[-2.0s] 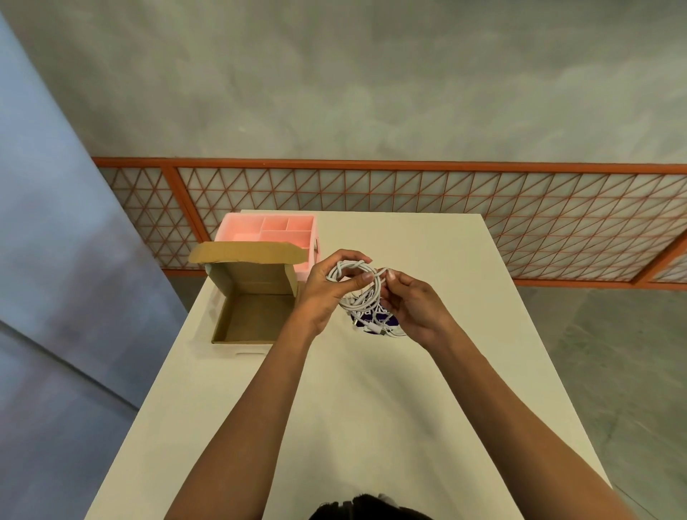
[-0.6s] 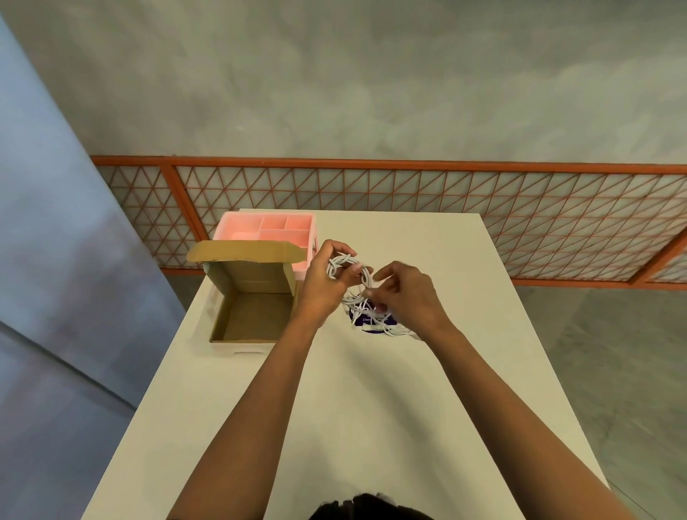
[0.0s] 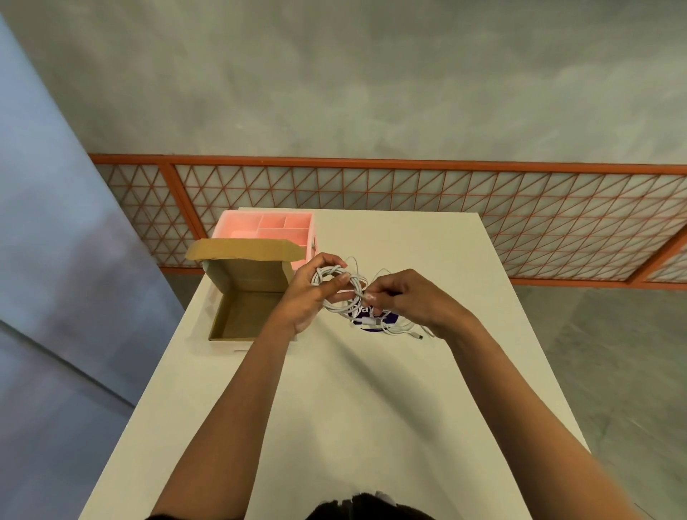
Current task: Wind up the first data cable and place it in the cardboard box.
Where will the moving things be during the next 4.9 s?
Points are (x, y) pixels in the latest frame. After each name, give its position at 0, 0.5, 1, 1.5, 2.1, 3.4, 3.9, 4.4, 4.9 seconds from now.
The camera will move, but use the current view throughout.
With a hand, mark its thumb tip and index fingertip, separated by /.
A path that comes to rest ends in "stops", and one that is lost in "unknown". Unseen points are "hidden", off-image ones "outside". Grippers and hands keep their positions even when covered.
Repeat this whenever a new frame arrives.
white data cable: (339, 289) (357, 273) (360, 267) (364, 266) (363, 269) (364, 290) (361, 292) (361, 296) (352, 291)
left hand: (348, 278)/(345, 268) (349, 282)/(356, 277) (348, 271)/(357, 275) (353, 276)/(354, 276) (353, 274)/(354, 272) (355, 287)/(354, 285) (346, 284)/(357, 283) (346, 284)/(356, 283) (335, 285)/(347, 282)
right hand: (366, 299)/(363, 305) (382, 286)/(381, 290) (377, 286)/(379, 290) (371, 279)/(375, 274) (373, 281)/(375, 273) (375, 290)/(376, 287) (377, 281)/(364, 280) (374, 281)/(370, 284) (369, 288)/(366, 280)

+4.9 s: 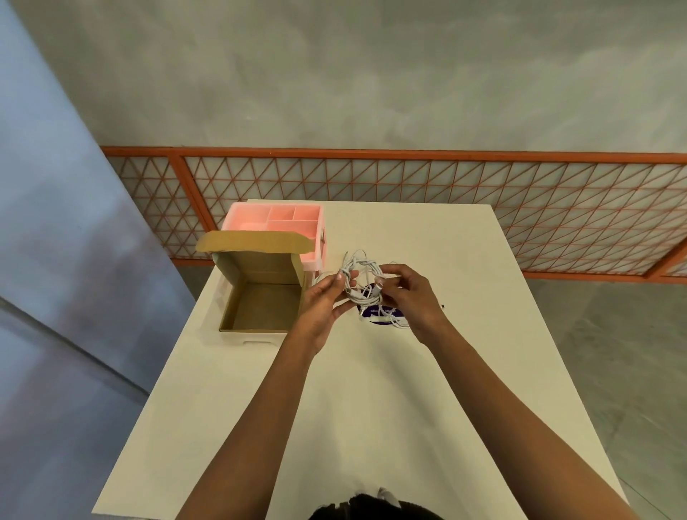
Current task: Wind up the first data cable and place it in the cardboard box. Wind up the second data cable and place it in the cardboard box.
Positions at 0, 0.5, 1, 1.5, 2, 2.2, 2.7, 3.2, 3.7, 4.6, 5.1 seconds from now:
white data cable: (362, 284) (314, 321) (256, 305) (251, 319) stops
white data cable: hidden hidden hidden hidden hidden hidden hidden (376, 281) (375, 275) (376, 266) (366, 266)
tangle of white cables: (384, 311) (384, 311) (384, 311) (384, 311) (384, 311) (384, 311) (384, 311) (385, 298) (397, 303) (383, 300) (373, 306)
left hand: (345, 277)/(357, 275) (301, 319)/(297, 315) (226, 306)/(224, 304) (225, 316)/(223, 316) (229, 308)/(229, 306) (274, 306)/(277, 304) (357, 301)/(355, 300) (365, 295)/(368, 291) (361, 275)/(366, 267) (372, 241)/(368, 254) (347, 235)/(332, 239)
right hand: (378, 281)/(375, 273) (329, 318)/(333, 314) (271, 300)/(273, 301) (262, 316)/(270, 314) (278, 313)/(274, 315) (324, 311)/(320, 314) (395, 300)/(394, 301) (397, 284)/(396, 283) (391, 288)/(380, 283) (383, 247)/(377, 244) (382, 296)/(382, 294)

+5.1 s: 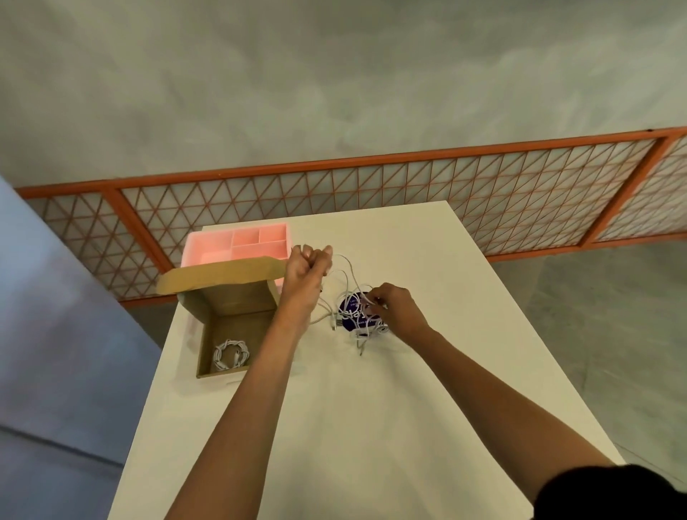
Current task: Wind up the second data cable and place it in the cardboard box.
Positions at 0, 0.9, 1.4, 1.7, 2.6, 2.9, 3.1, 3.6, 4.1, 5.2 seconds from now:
white data cable: (350, 281) (350, 239) (339, 246) (341, 253) (358, 255) (363, 256) (359, 264) (352, 262) (350, 260) (345, 262)
tangle of white cables: (360, 319) (376, 331) (380, 333) (382, 334) (395, 331) stops
left hand: (328, 252)/(313, 260) (322, 171)/(310, 184) (304, 177)/(296, 191) (305, 186)/(295, 198) (311, 209)/(300, 221) (323, 215)/(311, 224) (340, 214)/(329, 233) (334, 222)/(346, 243) (346, 240)/(360, 262) (338, 249)/(369, 242)
right hand: (368, 308)/(368, 305) (371, 316)/(364, 291) (359, 326)/(361, 335) (382, 325)/(364, 304) (409, 295)/(404, 311) (418, 276)/(415, 285) (416, 283)/(405, 277) (354, 251)/(355, 255) (354, 243)/(360, 244) (367, 238)/(364, 252)

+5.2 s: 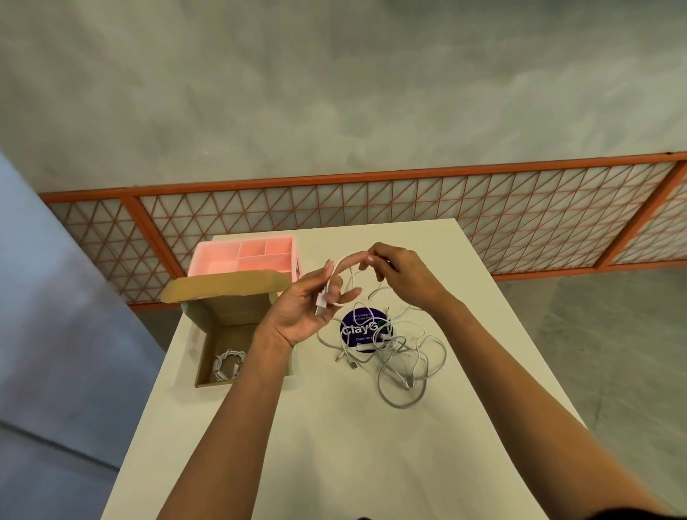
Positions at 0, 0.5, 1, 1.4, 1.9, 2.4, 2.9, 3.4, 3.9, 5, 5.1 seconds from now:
white data cable: (343, 279) (343, 278) (331, 294) (346, 296) (347, 301) (349, 290) (358, 289) (342, 269) (338, 271) (351, 283) (350, 284)
left hand: (337, 266)/(368, 260) (336, 268)/(363, 258) (314, 255)/(323, 242) (345, 280)/(360, 272) (342, 284)/(373, 289) (342, 280)/(350, 287) (348, 278)/(347, 299) (316, 254)/(350, 242) (340, 250)/(330, 227) (343, 273)/(351, 288) (347, 276)/(352, 292)
right hand: (367, 255)/(364, 269) (365, 253)/(361, 268) (346, 302)/(350, 321) (350, 275)/(369, 290) (355, 259)/(358, 274) (352, 269)/(361, 288) (352, 266)/(377, 281) (367, 271)/(362, 285) (355, 297)/(352, 310) (360, 281)/(358, 278) (363, 281)/(359, 280)

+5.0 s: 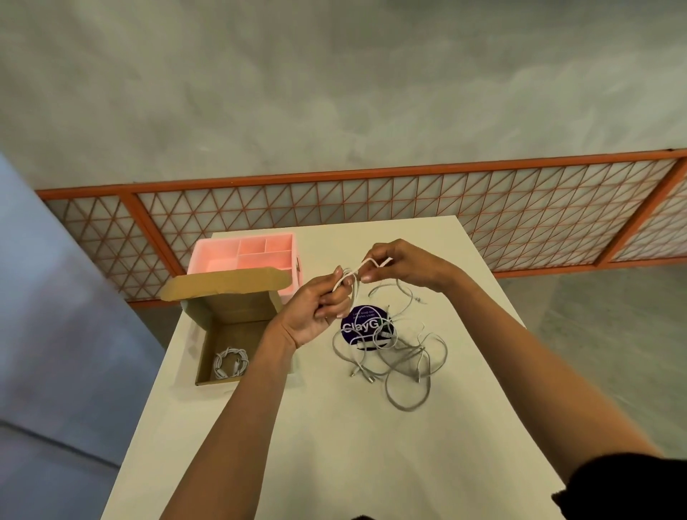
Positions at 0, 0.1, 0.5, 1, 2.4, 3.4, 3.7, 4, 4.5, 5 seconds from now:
white data cable: (352, 281) (352, 282) (354, 288) (352, 279) (355, 284) (348, 284) (356, 293) (357, 292) (363, 295) (358, 290)
left hand: (344, 271)/(352, 287) (348, 274)/(354, 290) (348, 268)/(348, 285) (341, 267)/(342, 286) (344, 261)/(334, 293) (331, 264)/(322, 289) (339, 269)/(330, 297) (340, 269)/(331, 298) (349, 274)/(338, 300) (341, 266)/(345, 292)
right hand: (361, 279)/(359, 276) (364, 279)/(360, 278) (358, 260)/(359, 276) (353, 279)/(350, 285) (358, 261)/(375, 278) (379, 269)/(364, 279) (378, 261)/(371, 265) (367, 269)/(363, 268) (368, 250)/(364, 256) (355, 269)/(348, 289)

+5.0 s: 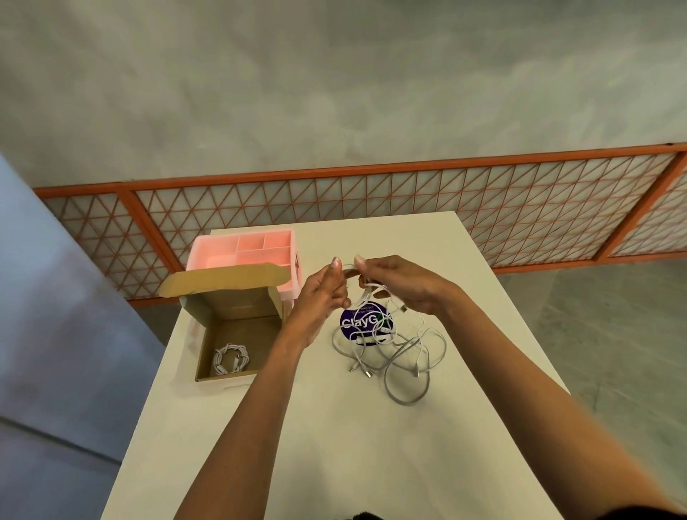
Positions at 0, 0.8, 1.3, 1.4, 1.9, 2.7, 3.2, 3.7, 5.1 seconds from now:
left hand: (339, 262)/(343, 286) (331, 259)/(330, 285) (332, 263)/(344, 282) (333, 266)/(344, 286) (348, 278)/(352, 299) (350, 269)/(356, 289) (349, 273)/(352, 291) (350, 272)/(353, 289) (334, 269)/(340, 284)
right hand: (354, 264)/(347, 284) (356, 287)/(358, 286) (348, 271)/(343, 283) (352, 262)/(347, 276) (370, 243)/(369, 263) (369, 250)/(366, 268) (373, 272)/(375, 279) (374, 258)/(370, 257) (354, 278)/(362, 278)

